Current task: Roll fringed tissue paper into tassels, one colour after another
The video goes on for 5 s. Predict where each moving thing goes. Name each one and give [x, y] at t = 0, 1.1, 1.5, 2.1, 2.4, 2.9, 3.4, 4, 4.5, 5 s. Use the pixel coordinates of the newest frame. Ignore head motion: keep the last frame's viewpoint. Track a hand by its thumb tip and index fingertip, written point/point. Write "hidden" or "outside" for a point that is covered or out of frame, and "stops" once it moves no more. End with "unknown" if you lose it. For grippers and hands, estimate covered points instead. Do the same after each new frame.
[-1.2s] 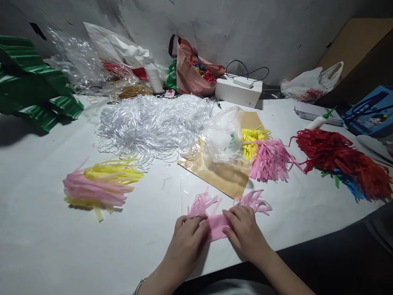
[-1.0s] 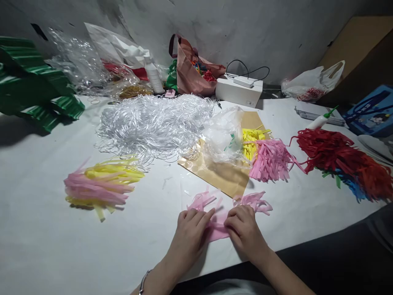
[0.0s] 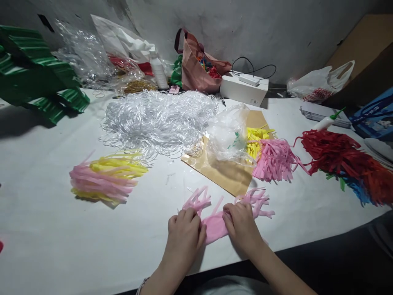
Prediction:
pink fringed tissue paper tassel: [214, 227] [215, 224] [213, 223] [207, 224] [217, 220] [216, 224] [223, 221] [218, 226] [223, 224] [222, 223]
left hand: [199, 222]/[200, 227] [200, 231]/[205, 233] [196, 221]/[199, 227] [189, 222]/[194, 222] [202, 233]/[213, 224] [177, 235]/[182, 241] [206, 236]/[219, 234] [169, 222]/[176, 223] [219, 235]/[224, 236] [210, 224]/[213, 229]
right hand: [227, 211]/[224, 213] [229, 225]/[227, 230] [226, 210]/[228, 219] [222, 225]/[217, 231] [225, 229]/[218, 229] [230, 227]/[223, 228] [230, 231]/[224, 231] [232, 229]/[225, 232] [230, 228]/[226, 232] [236, 221]/[233, 224]

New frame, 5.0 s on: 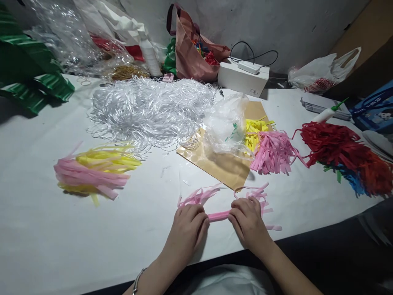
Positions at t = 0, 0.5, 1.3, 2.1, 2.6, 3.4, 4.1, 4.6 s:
pink fringed tissue paper tassel: [219, 216] [221, 215] [217, 217] [218, 212] [222, 238] [258, 184] [263, 179] [261, 179]
left hand: [206, 217]/[209, 222] [203, 214]/[206, 218] [207, 217]/[209, 223] [214, 214]/[213, 222] [224, 215]/[222, 213] [229, 176]/[229, 183] [229, 135]/[226, 133] [237, 157]/[234, 159]
right hand: [233, 214]/[230, 216] [235, 209]/[231, 211] [228, 214]/[226, 218] [223, 216]/[221, 220] [228, 211]/[220, 213] [239, 184]/[232, 185] [239, 177]/[234, 180] [249, 179]/[244, 181]

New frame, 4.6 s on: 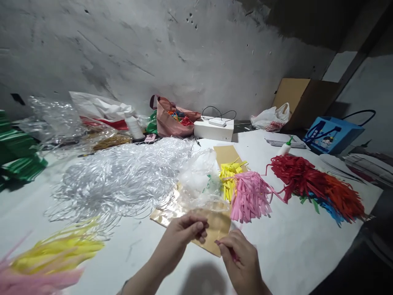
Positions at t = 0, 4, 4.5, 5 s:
red fringed tissue paper bunch: [295, 169] [295, 166] [303, 164] [259, 233]
right hand: [222, 245]/[217, 250] [293, 161]/[297, 158] [314, 153]/[311, 153] [263, 255]/[256, 235]

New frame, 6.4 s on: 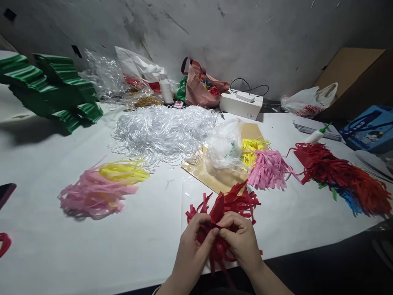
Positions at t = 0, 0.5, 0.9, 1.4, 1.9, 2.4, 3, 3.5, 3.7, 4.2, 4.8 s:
left hand: [216, 228]/[215, 226] [208, 221]/[209, 224] [207, 221]/[209, 225] [210, 223]/[212, 226] [206, 224]/[212, 223] [208, 223]/[211, 224] [203, 220]/[210, 215] [204, 219]/[209, 216] [204, 220]/[209, 217] [215, 227]/[212, 216] [212, 228]/[210, 221]
right hand: [217, 229]/[220, 231] [216, 220]/[217, 226] [213, 227]/[216, 231] [211, 231]/[222, 231] [227, 214]/[221, 214] [223, 218]/[227, 224] [230, 222]/[224, 222] [221, 233]/[226, 241] [219, 234]/[232, 244] [215, 235]/[232, 243] [222, 231]/[218, 235]

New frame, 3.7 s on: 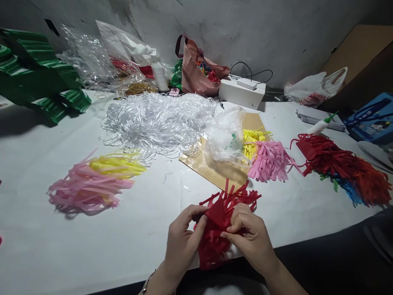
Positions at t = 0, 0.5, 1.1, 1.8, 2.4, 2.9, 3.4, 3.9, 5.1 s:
left hand: [204, 216]/[209, 212] [216, 222]/[213, 211] [212, 224]/[210, 216] [212, 227]/[210, 217] [212, 234]/[215, 223] [212, 234]/[215, 223] [212, 234]/[215, 224] [212, 234]/[215, 224] [213, 232]/[212, 223]
right hand: [220, 230]/[234, 240] [215, 231]/[233, 239] [223, 227]/[219, 231] [215, 238]/[223, 239] [214, 229]/[219, 233] [215, 231]/[219, 234] [216, 230]/[218, 234] [216, 230]/[218, 235] [214, 230]/[217, 237]

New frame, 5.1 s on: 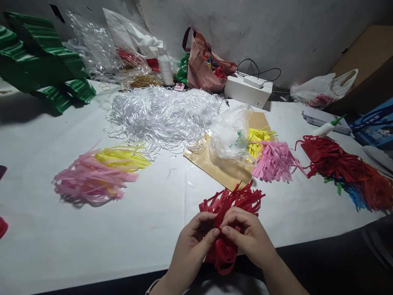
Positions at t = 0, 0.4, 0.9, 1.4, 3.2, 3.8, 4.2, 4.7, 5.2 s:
red fringed tissue paper bunch: [225, 224] [226, 225] [224, 226] [223, 229] [165, 218] [161, 211] [179, 177] [175, 176] [170, 176]
left hand: [219, 229]/[218, 220] [221, 232]/[218, 219] [213, 229]/[218, 219] [210, 228]/[218, 228] [89, 245]/[88, 251] [123, 198]/[124, 196] [132, 165]/[132, 164] [123, 167]/[120, 167] [112, 168]/[107, 166]
right hand: [221, 227]/[223, 234] [220, 229]/[224, 236] [230, 219]/[227, 224] [226, 225]/[215, 215] [196, 176]/[198, 181] [179, 189]/[185, 175] [204, 167]/[209, 159] [208, 169]/[211, 164] [210, 171]/[214, 164]

